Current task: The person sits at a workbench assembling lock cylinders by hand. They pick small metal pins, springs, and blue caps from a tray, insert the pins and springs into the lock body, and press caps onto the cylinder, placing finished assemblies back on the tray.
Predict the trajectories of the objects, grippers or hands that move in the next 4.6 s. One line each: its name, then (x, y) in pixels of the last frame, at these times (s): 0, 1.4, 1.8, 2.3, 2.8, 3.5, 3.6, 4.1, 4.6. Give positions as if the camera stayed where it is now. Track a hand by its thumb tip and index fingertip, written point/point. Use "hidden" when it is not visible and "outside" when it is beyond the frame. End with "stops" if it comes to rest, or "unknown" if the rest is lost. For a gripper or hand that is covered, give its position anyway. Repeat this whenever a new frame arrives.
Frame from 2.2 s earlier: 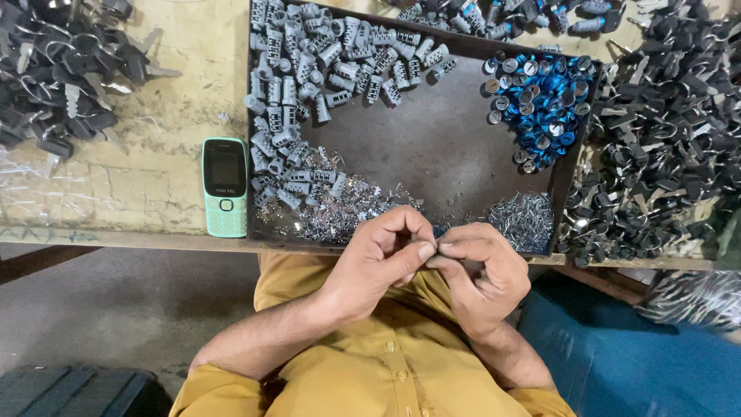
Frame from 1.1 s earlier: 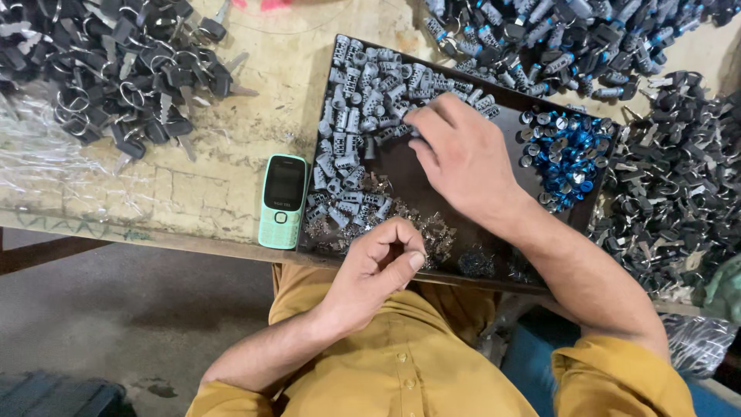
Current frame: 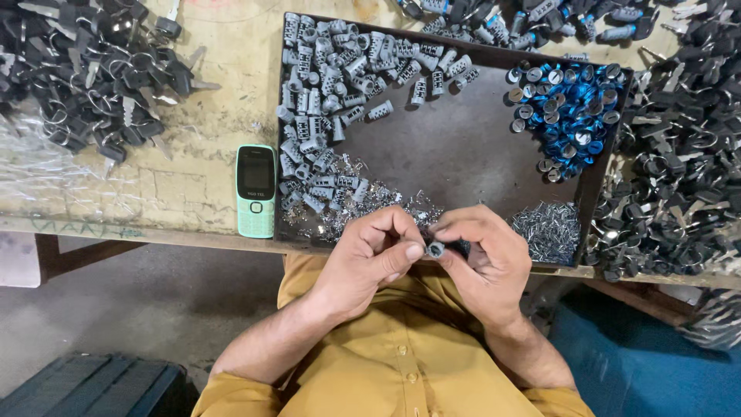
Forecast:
grey lock cylinder: (435, 249) hidden hidden hidden (427, 237) hidden hidden hidden hidden
blue metal cap: hidden hidden hidden (512, 143) (436, 242) (423, 241) stops
pair of black-headed keys on a ring: hidden hidden hidden hidden hidden hidden hidden (727, 182) (726, 215)
left hand: (416, 249)/(411, 249) (404, 231)/(400, 229) (403, 237)/(403, 229) (406, 239)/(404, 232) (430, 258)/(421, 252) (419, 249)/(416, 235) (419, 250)/(416, 233) (427, 245)/(423, 229) (422, 242)/(419, 226)
right hand: (433, 248)/(443, 235) (491, 179)/(499, 155) (525, 152)/(529, 146) (517, 148)/(516, 136) (441, 250)/(439, 231) (464, 241)/(476, 210) (601, 194)/(616, 164) (699, 173)/(724, 159) (728, 214)/outside

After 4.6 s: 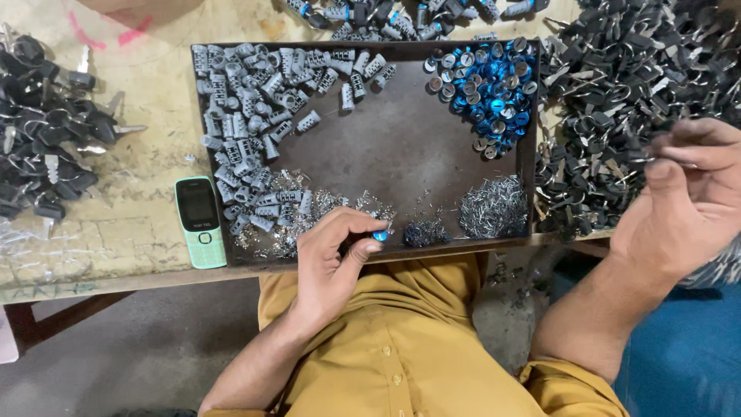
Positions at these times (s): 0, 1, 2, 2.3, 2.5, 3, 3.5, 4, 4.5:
grey lock cylinder: hidden hidden (373, 239) (364, 159) (354, 144) stops
blue metal cap: (380, 235) (386, 234) (377, 239) (373, 157) (363, 136) stops
pair of black-headed keys on a ring: (660, 156) (647, 187) (406, 239) (403, 157) (385, 125) stops
left hand: (383, 239)/(379, 224) (386, 236)/(388, 223) (368, 245)/(374, 221) (341, 223)/(326, 204) (337, 226)/(328, 215) (344, 229)/(338, 219) (402, 281)/(395, 279) (386, 265)/(379, 263) (370, 257)/(361, 257)
right hand: (663, 155)/(677, 154) (653, 196)/(675, 176) (400, 249)/(400, 227) (407, 165)/(399, 143) (401, 172)/(380, 164) (394, 190)/(387, 182) (403, 281)/(412, 270) (410, 235)/(422, 212) (421, 194)/(423, 185)

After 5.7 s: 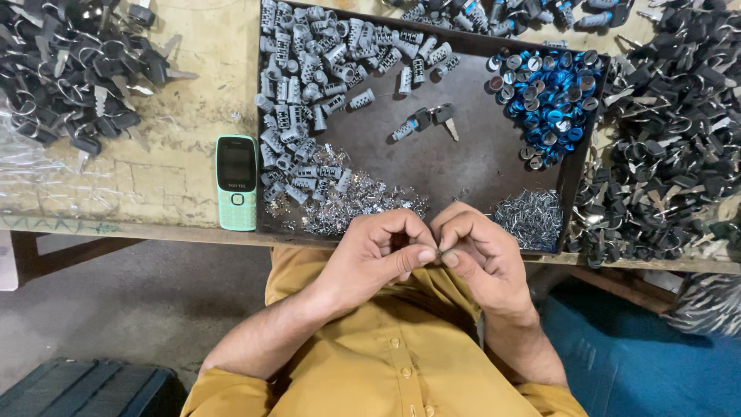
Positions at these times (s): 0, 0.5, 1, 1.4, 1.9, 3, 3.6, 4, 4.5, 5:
left hand: (428, 253)/(425, 255) (420, 247)/(410, 249) (408, 248)/(403, 247) (410, 250)/(404, 251) (444, 245)/(441, 252) (403, 233)/(399, 233) (431, 238)/(429, 245) (432, 242)/(429, 246) (438, 248)/(433, 248) (404, 229)/(398, 231)
right hand: (449, 258)/(446, 250) (537, 240)/(546, 215) (524, 237)/(527, 229) (547, 225)/(556, 229) (466, 252)/(469, 251) (554, 227)/(557, 222) (440, 248)/(453, 246) (438, 249)/(453, 248) (445, 250)/(462, 248) (492, 131)/(501, 106)

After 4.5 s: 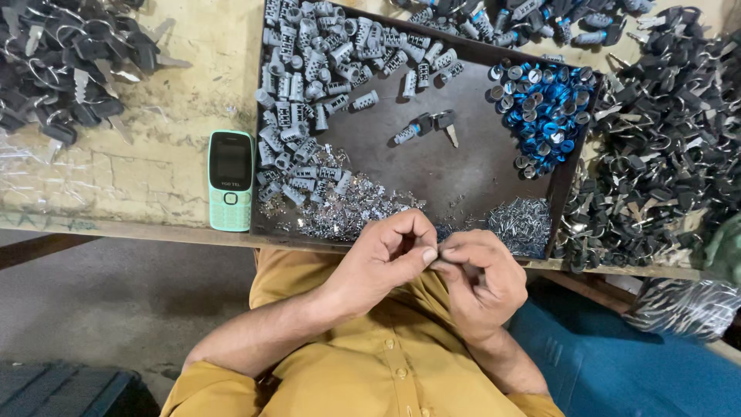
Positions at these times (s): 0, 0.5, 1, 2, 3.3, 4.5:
grey lock cylinder: (410, 83) (410, 83) (373, 101) (415, 228) (418, 243) hidden
left hand: (433, 252)/(426, 253) (399, 233)/(393, 234) (386, 227)/(377, 230) (404, 234)/(396, 237) (406, 252)/(406, 244) (397, 236)/(399, 226)
right hand: (437, 254)/(454, 253) (486, 138)/(497, 114) (386, 122)/(387, 93) (415, 245)/(422, 216) (429, 244)/(434, 236) (521, 128)/(522, 120)

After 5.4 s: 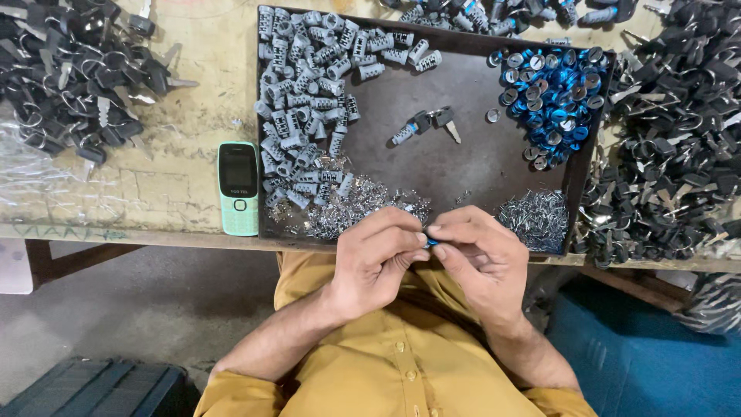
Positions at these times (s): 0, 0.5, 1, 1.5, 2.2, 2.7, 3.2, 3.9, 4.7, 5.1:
grey lock cylinder: (402, 136) (402, 136) (408, 128) (408, 216) hidden hidden hidden hidden hidden hidden
grey lock cylinder: hidden hidden hidden (383, 229) hidden hidden (401, 239) (403, 243) (406, 247) hidden
blue metal cap: (412, 127) (412, 127) (419, 122) (412, 229) hidden hidden hidden hidden hidden hidden
blue metal cap: (431, 241) (409, 231) (386, 221) (392, 233) (398, 242) (406, 241) (414, 239) (419, 258) (418, 247) hidden
pair of black-headed keys on a ring: (437, 118) (437, 118) (445, 120) (427, 236) (418, 253) (430, 228) (430, 240) (430, 246) (430, 253) (414, 272)
left hand: (428, 250)/(421, 241) (420, 234)/(422, 229) (382, 220)/(390, 212) (391, 238)/(395, 222) (394, 249)/(400, 227) (409, 248)/(410, 224) (414, 245)/(411, 227) (404, 253)/(422, 251) (406, 250)/(414, 231) (356, 216)/(351, 195)
right hand: (438, 248)/(435, 232) (415, 253)/(420, 220) (453, 130)/(457, 105) (436, 249)/(439, 227) (424, 254)/(417, 240) (429, 239)/(422, 203) (431, 238)/(416, 219) (400, 270)/(422, 239) (399, 282)/(408, 199) (408, 268)/(393, 250)

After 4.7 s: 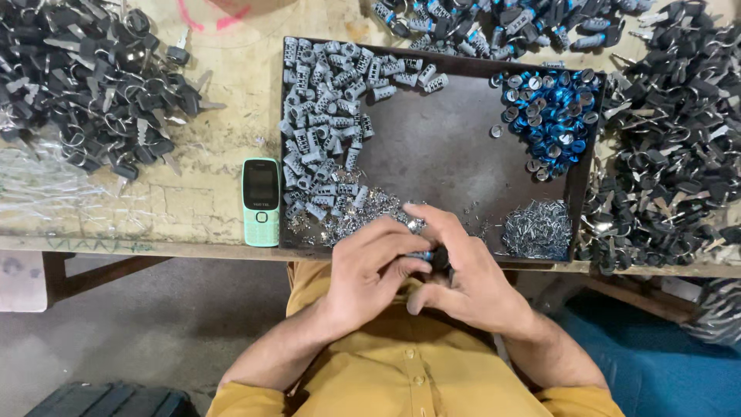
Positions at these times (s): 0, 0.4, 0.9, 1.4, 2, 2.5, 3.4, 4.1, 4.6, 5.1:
pair of black-headed keys on a ring: (441, 259) (430, 275) hidden hidden hidden hidden hidden hidden hidden hidden
left hand: (417, 259)/(425, 240) (369, 227)/(364, 207) (368, 218)/(369, 214) (369, 234)/(368, 226) (420, 283)/(418, 281) (402, 261)/(395, 259) (438, 255)/(433, 256) (431, 263)/(426, 258) (417, 251)/(411, 253) (441, 262)/(437, 265)
right hand: (411, 290)/(417, 210) (419, 277)/(404, 260) (394, 234)/(381, 219) (418, 223)/(398, 214) (426, 280)/(435, 274) (477, 219)/(482, 204) (453, 257)/(455, 254) (451, 265)/(456, 250) (552, 241)/(560, 233) (507, 255)/(510, 252)

